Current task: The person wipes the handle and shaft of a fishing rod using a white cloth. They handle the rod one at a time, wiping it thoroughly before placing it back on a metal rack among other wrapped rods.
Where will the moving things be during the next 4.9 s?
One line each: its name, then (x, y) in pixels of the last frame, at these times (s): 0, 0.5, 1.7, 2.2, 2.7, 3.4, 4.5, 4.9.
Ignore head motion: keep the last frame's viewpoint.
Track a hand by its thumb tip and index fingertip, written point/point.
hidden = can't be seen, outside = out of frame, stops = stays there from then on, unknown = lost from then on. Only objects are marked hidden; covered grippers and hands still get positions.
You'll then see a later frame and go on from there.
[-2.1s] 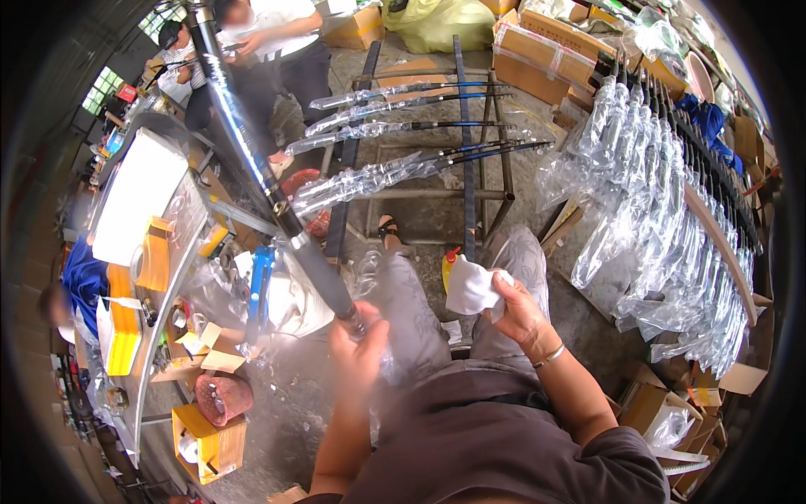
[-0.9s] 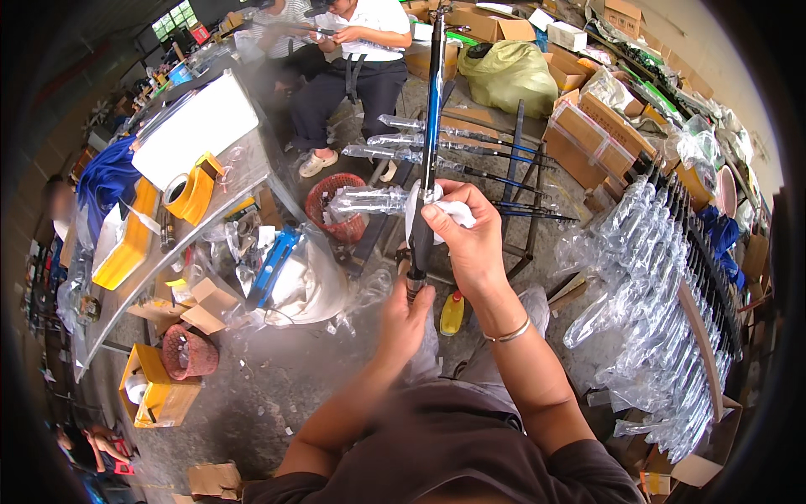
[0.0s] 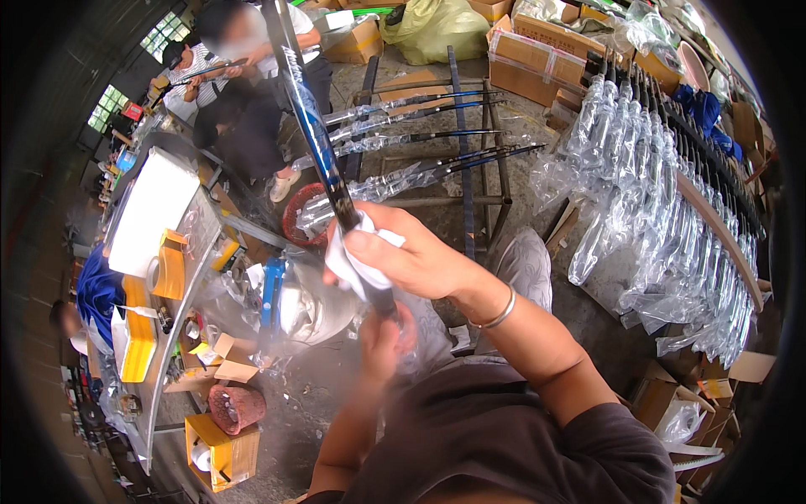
black and blue fishing rod: (344, 212) (358, 192) (403, 184) (404, 184) (408, 193) (411, 189) (408, 188) (394, 143)
white cloth: (358, 256) (369, 233) (396, 221) (400, 217) (410, 238) (445, 220) (391, 257) (395, 250)
left hand: (389, 321)/(404, 321) (402, 302)/(407, 305) (422, 296)/(422, 300) (423, 293)/(427, 297) (423, 289)/(418, 289) (429, 287)/(417, 289) (433, 287)/(422, 280) (423, 273)/(419, 272)
right hand: (343, 250)/(335, 256) (348, 230)/(357, 211) (380, 216)/(386, 218) (394, 206)/(389, 212) (398, 252)/(409, 227) (429, 222)/(425, 202) (413, 264)/(394, 248) (404, 254)/(383, 235)

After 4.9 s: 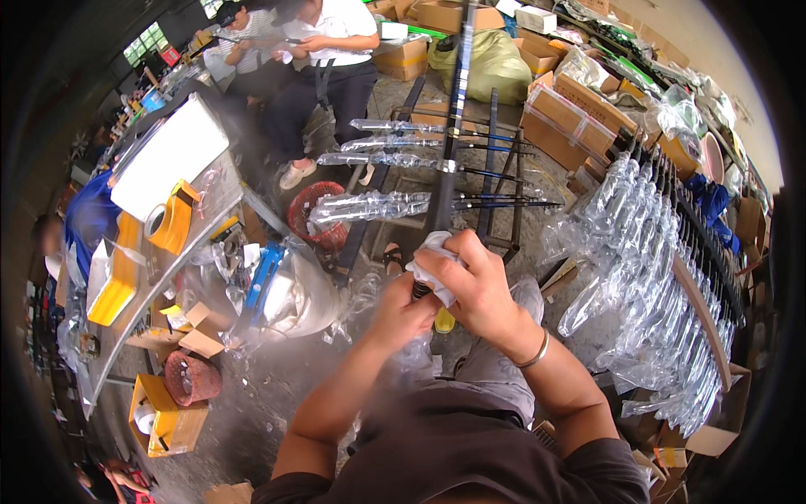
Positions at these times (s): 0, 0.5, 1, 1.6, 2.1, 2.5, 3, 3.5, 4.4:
black and blue fishing rod: (448, 168) (454, 142) (453, 135) (463, 143) (397, 168) (313, 220) (269, 245) (313, 235) (443, 174)
white cloth: (433, 265) (449, 236) (467, 165) (460, 177) (403, 283) (456, 235) (444, 193) (451, 255) (449, 205)
left hand: (443, 293)/(438, 291) (441, 282)/(442, 286) (441, 270)/(443, 279) (452, 272)/(448, 271) (404, 284)/(398, 279) (365, 308)/(359, 306) (343, 312)/(337, 309) (362, 315)/(358, 309) (425, 287)/(412, 270)
right hand: (437, 270)/(429, 248) (437, 254)/(435, 231) (466, 155)/(467, 146) (453, 190)/(454, 169) (418, 283)/(409, 265) (450, 224)/(473, 207) (437, 181)/(460, 178) (448, 243)/(445, 238) (438, 199)/(440, 196)

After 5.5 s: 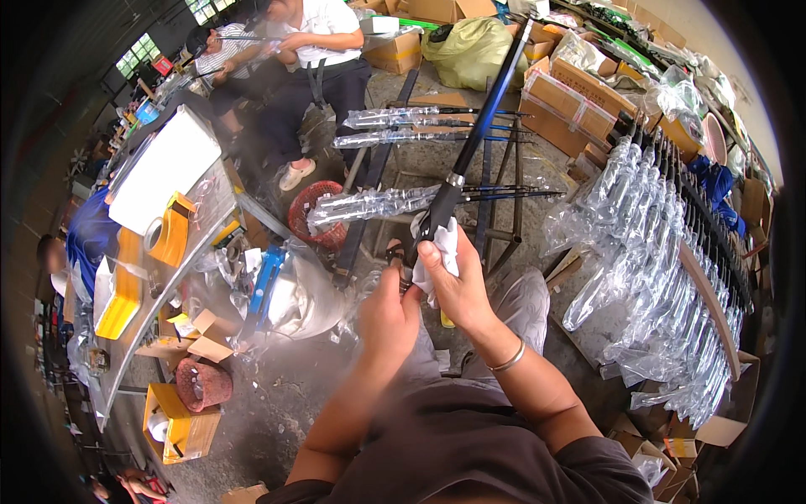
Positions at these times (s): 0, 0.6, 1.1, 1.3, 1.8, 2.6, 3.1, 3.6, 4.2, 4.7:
black and blue fishing rod: (455, 180) (453, 196) (444, 192) (436, 190) (439, 193) (448, 197) (462, 206) (470, 212) (464, 221) (457, 224)
white cloth: (437, 252) (496, 192) (451, 219) (417, 273) (494, 160) (452, 208) (458, 213) (479, 200) (466, 217) (465, 205)
left hand: (410, 287)/(403, 274) (416, 297)/(404, 290) (412, 296)/(405, 296) (406, 298)/(404, 295) (413, 311)/(404, 291) (401, 306)/(423, 315) (408, 319)/(407, 310) (410, 329)/(415, 333) (410, 334)/(412, 336) (400, 330)/(414, 343)
right hand: (421, 244)/(426, 236) (497, 179)/(488, 173) (468, 220)/(454, 192) (439, 270)/(413, 255) (491, 187)/(482, 154) (480, 180)/(449, 179) (463, 190)/(445, 190) (504, 170)/(469, 181) (484, 187)/(458, 198) (485, 175)/(459, 181)

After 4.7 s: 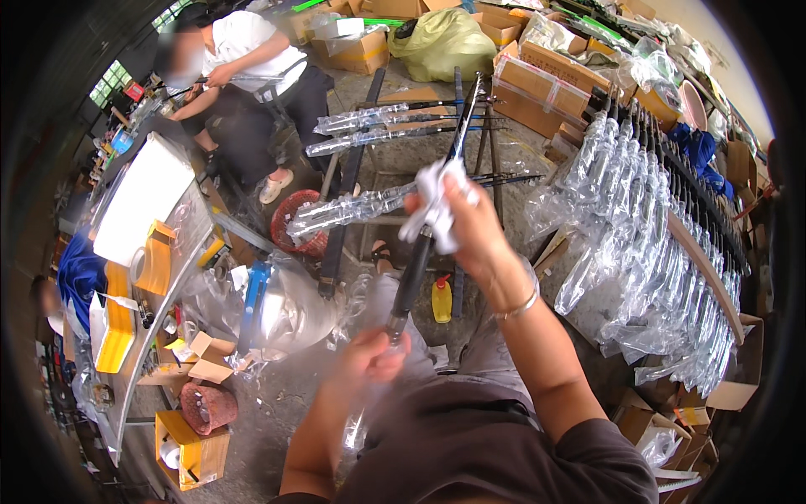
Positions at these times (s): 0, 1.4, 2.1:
black and blue fishing rod: (431, 222) (403, 181) (359, 181)
white cloth: (437, 202) (419, 263) (474, 309)
left hand: (386, 334)/(402, 346) (385, 293)/(404, 300) (374, 275)/(385, 282)
right hand: (453, 169)/(428, 178) (415, 283)/(409, 259) (473, 302)/(462, 303)

